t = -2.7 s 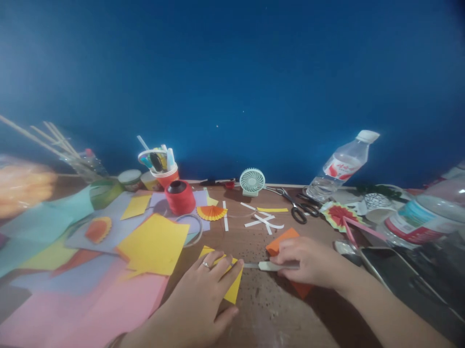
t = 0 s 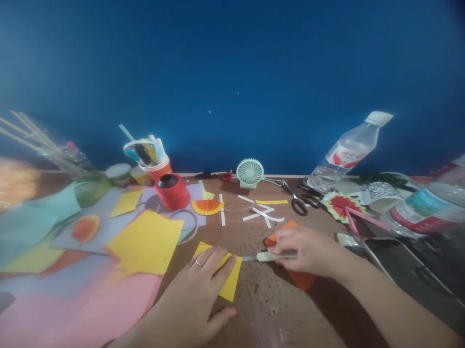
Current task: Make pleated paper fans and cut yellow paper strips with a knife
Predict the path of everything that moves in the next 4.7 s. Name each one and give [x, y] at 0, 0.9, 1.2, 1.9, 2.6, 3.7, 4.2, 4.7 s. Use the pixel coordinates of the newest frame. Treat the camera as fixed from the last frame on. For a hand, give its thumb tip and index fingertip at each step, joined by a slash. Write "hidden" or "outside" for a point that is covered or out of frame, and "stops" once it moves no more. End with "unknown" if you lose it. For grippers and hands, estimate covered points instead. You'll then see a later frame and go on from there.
small yellow paper rectangle: [219, 269] [221, 269] [221, 269] [221, 269] [232, 277] [233, 277] [241, 288] [240, 287]
left hand: [228, 305]/[240, 260] [229, 307]/[232, 256] [230, 306]/[232, 256] [230, 308]/[234, 257] [236, 323]/[237, 258] [237, 323]/[238, 258] [241, 345]/[243, 269] [246, 345]/[243, 269]
right hand: [278, 256]/[280, 263] [280, 256]/[276, 262] [278, 256]/[272, 260] [271, 256]/[267, 258] [282, 259]/[279, 263] [274, 255]/[268, 258] [283, 263]/[279, 268] [283, 262]/[277, 267]

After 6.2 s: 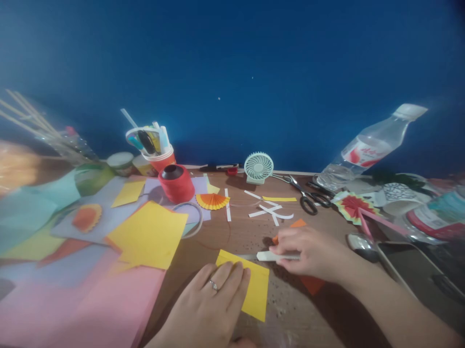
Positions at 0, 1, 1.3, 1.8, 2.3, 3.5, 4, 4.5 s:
white-handled knife: [264, 256] [262, 254] [259, 253] [255, 252] [249, 246] [260, 221] [267, 224] [267, 224]
left hand: [247, 343]/[252, 277] [245, 343]/[252, 277] [243, 344]/[253, 278] [247, 343]/[255, 278] [246, 343]/[251, 275] [241, 334]/[243, 278] [224, 280]/[231, 263] [224, 274]/[228, 274]
right hand: [282, 258]/[278, 261] [280, 257]/[275, 259] [277, 256]/[272, 258] [271, 255]/[268, 258] [264, 251]/[257, 248] [271, 246]/[262, 242] [259, 273]/[246, 252] [251, 267]/[245, 267]

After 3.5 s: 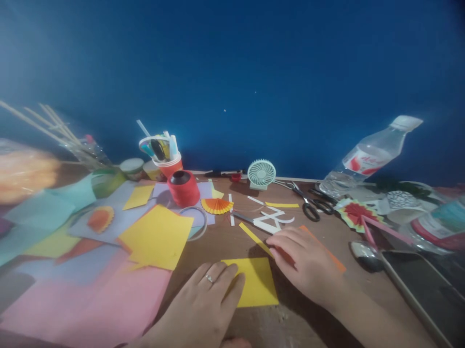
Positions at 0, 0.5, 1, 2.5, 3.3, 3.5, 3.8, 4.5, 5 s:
small yellow paper rectangle: [248, 282] [249, 290] [250, 287] [249, 285] [256, 298] [256, 295] [256, 298] stops
left hand: [244, 337]/[246, 282] [227, 282]/[234, 266] [227, 276]/[231, 277] [235, 303]/[238, 267] [239, 321]/[242, 293] [239, 320]/[244, 292] [240, 319]/[243, 293] [227, 331]/[239, 294] [239, 339]/[242, 299]
right hand: [273, 250]/[264, 246] [262, 277]/[249, 256] [254, 270]/[248, 270] [256, 273]/[240, 270] [253, 272]/[246, 275] [250, 269]/[248, 272] [254, 275]/[244, 277] [254, 285]/[252, 292] [255, 287]/[258, 299]

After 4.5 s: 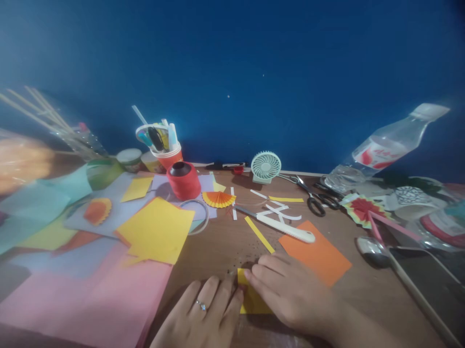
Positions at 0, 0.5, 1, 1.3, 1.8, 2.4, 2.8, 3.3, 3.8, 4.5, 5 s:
left hand: [229, 325]/[241, 289] [242, 334]/[245, 293] [243, 337]/[245, 291] [244, 342]/[244, 289] [243, 337]/[246, 287] [246, 339]/[246, 283] [241, 339]/[247, 280] [247, 324]/[251, 273] [242, 303]/[242, 275] [236, 297]/[240, 269] [237, 305]/[235, 278]
right hand: [258, 280]/[255, 287] [258, 282]/[261, 294] [255, 279]/[254, 283] [255, 280]/[258, 288] [254, 278]/[254, 280] [260, 271]/[264, 278] [261, 272]/[261, 278] [277, 274]/[274, 279] [274, 279]/[271, 279] [290, 232]/[285, 229] [270, 279]/[276, 282]

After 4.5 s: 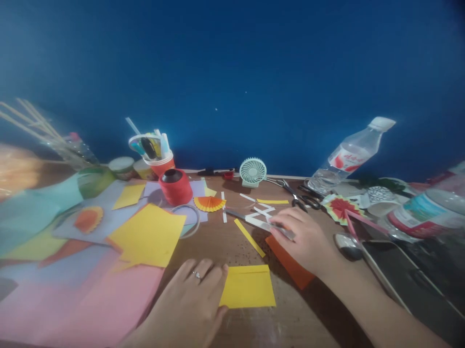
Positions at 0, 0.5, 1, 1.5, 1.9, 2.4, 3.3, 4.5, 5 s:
white-handled knife: [259, 223] [259, 223] [259, 223] [259, 223] [255, 224] [264, 246] [256, 252] stops
small yellow paper rectangle: [246, 286] [244, 287] [244, 287] [228, 274] [220, 270] [211, 262] [211, 263] [214, 265] [215, 265]
left hand: [225, 296]/[229, 270] [226, 303]/[225, 279] [220, 308]/[215, 289] [223, 321]/[236, 266] [229, 322]/[228, 258] [227, 297]/[217, 250] [228, 299]/[229, 251] stops
right hand: [274, 232]/[270, 229] [257, 277]/[263, 279] [267, 269]/[273, 277] [267, 237]/[262, 236] [274, 231]/[269, 226] [280, 244]/[269, 239] [271, 254]/[262, 251] [269, 248]/[262, 247] [273, 249]/[265, 248]

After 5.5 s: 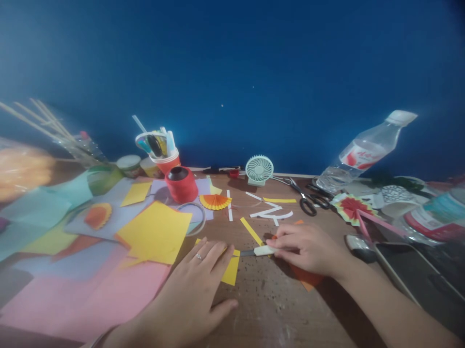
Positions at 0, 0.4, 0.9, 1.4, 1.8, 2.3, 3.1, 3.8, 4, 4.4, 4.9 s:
small yellow paper rectangle: [219, 262] [219, 263] [218, 263] [220, 262] [219, 263] [227, 266] [226, 264] [231, 269] stops

